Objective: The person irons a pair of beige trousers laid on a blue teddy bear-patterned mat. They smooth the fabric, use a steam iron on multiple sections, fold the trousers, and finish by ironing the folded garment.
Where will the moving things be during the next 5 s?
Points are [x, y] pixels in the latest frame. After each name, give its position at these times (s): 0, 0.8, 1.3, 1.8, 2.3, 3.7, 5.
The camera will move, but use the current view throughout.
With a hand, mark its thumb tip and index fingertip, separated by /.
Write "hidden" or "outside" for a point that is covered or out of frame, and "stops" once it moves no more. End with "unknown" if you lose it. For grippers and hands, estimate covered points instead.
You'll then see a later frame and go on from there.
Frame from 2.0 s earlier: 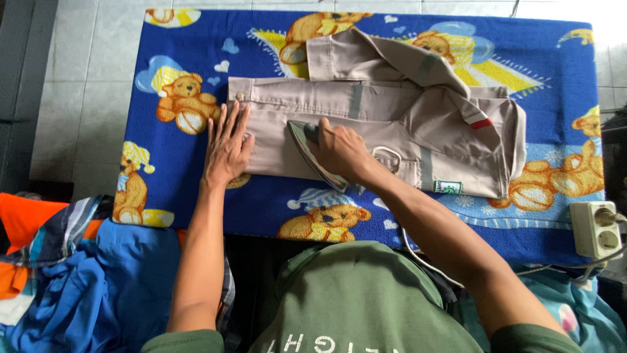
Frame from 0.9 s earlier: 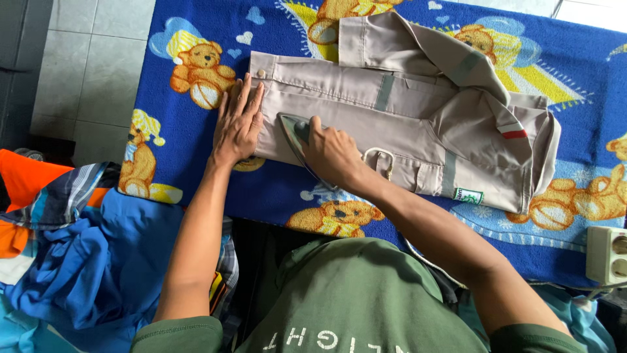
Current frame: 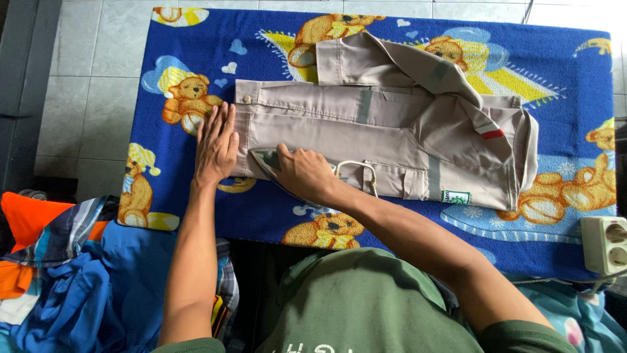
green and silver corded iron: [284, 174] [268, 184] [259, 206] [452, 199] [409, 159] outside [614, 138]
left hand: [235, 133]/[231, 105] [239, 134]/[229, 113] [243, 139]/[230, 115] [369, 150]/[370, 127] [392, 168]/[385, 132] [448, 133]/[455, 111] [560, 128]/[556, 113]
right hand: [271, 165]/[288, 162] [250, 180]/[272, 170] [251, 204]/[257, 194] [466, 197]/[480, 177] [423, 142]/[439, 140] outside [523, 158]/[555, 153]

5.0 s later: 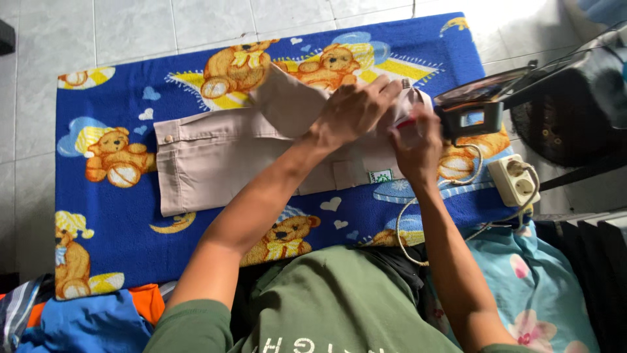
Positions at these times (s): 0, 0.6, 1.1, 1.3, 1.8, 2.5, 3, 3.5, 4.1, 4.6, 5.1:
beige garment with grey stripes: [294, 147] [302, 147] [301, 160] [305, 148] [302, 134] [300, 148] [301, 140] [301, 142] [296, 135] [300, 139] [301, 141]
left hand: [394, 96]/[393, 86] [256, 157]/[260, 152] [205, 160]/[202, 146] [228, 115]/[220, 104] [219, 103]/[200, 95] [208, 93]/[195, 96] [194, 94]/[178, 102] [198, 103]/[173, 110] [213, 94]/[198, 83] [271, 124]/[246, 85] [321, 212]/[312, 198]
right hand: [392, 128]/[413, 118] [379, 182]/[381, 171] [400, 193]/[397, 188] [399, 165]/[404, 157] [354, 156]/[359, 131] [342, 224]/[338, 222] [333, 169]/[343, 130] [361, 138]/[371, 137] [355, 137]/[366, 117] [334, 196]/[344, 138] [343, 186]/[353, 135]

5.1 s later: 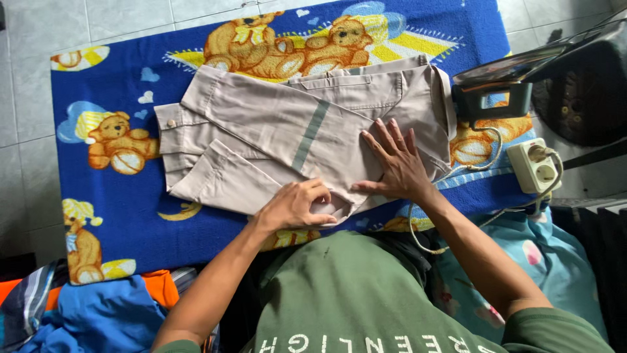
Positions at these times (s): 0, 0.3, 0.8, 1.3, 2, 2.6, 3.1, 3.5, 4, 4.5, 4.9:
green and silver corded iron: [498, 89] [498, 89] [498, 89] [498, 89] [498, 89] [498, 89] [498, 89] [480, 46] [368, 135] [302, 102] [259, 89]
left hand: [332, 220]/[321, 203] [347, 223]/[341, 207] [331, 223]/[331, 221] [214, 100]/[188, 107] [231, 87]/[219, 75] [273, 101]/[242, 57] [368, 190]/[365, 139] [336, 159]/[312, 118] [287, 138]/[247, 108] [288, 141]/[247, 109] [284, 144]/[242, 111]
right hand: [355, 190]/[366, 133] [394, 147]/[411, 125] [401, 151]/[422, 139] [329, 196]/[341, 133] [332, 176]/[349, 129] [352, 199]/[351, 135] [500, 101]/[532, 101] [473, 69]/[483, 65] [363, 128]/[378, 114] [292, 90]/[310, 82] [242, 70]/[257, 61]

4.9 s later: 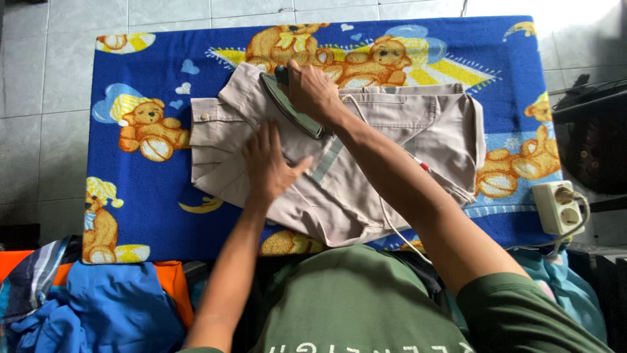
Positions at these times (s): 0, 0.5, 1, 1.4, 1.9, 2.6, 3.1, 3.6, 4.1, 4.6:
green and silver corded iron: [291, 102] [355, 147] [369, 158] [294, 120] [318, 143] [368, 179] [283, 125] [303, 151] [382, 200] [338, 178]
left hand: [309, 160]/[271, 122] [274, 123]/[241, 88] [264, 117]/[236, 89] [255, 119]/[234, 92] [252, 119]/[231, 93] [243, 121]/[232, 92] [236, 118]/[230, 92] [233, 123]/[230, 97] [233, 122]/[230, 96] [236, 127]/[229, 95]
right hand: [278, 82]/[293, 75] [347, 133]/[360, 127] [363, 148]/[379, 144] [281, 105]/[299, 99] [306, 129]/[322, 123] [359, 170]/[376, 162] [268, 107]/[284, 107] [287, 138]/[302, 130] [374, 198]/[389, 188] [327, 170]/[342, 162]

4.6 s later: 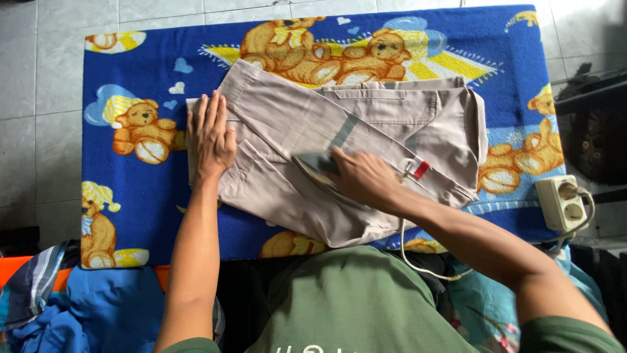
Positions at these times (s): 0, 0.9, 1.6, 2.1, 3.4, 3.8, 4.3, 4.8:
green and silver corded iron: [334, 178] [290, 101] [415, 168] [351, 131] [414, 196] [367, 206] [404, 219] [366, 180]
left hand: [230, 127]/[221, 95] [231, 131]/[219, 99] [247, 123]/[223, 101] [269, 117]/[254, 86] stops
right hand: [323, 171]/[339, 162] [275, 80]/[289, 73] [407, 154]/[426, 149] [343, 116]/[363, 114] [409, 204]/[411, 188] [359, 216]/[367, 197] [397, 228]/[395, 201] [355, 174]/[369, 166]

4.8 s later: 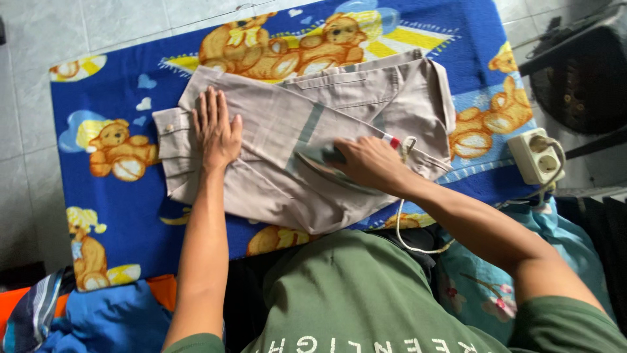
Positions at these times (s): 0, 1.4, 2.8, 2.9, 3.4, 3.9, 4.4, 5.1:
green and silver corded iron: [340, 167] [332, 134] [314, 150] [333, 156] [259, 129] [238, 136] [331, 173] [364, 193]
left hand: [239, 118]/[218, 91] [222, 127]/[201, 101] [216, 129]/[196, 106] [212, 130]/[193, 107] [193, 129]/[176, 105] [191, 129]/[183, 109] [207, 128]/[187, 111] [283, 132]/[254, 105]
right hand: [327, 162]/[341, 153] [323, 123]/[339, 117] [301, 139]/[321, 135] [322, 146]/[342, 143] [245, 119]/[258, 117] [220, 122]/[235, 118] [319, 171]/[331, 161] [352, 203]/[357, 186]

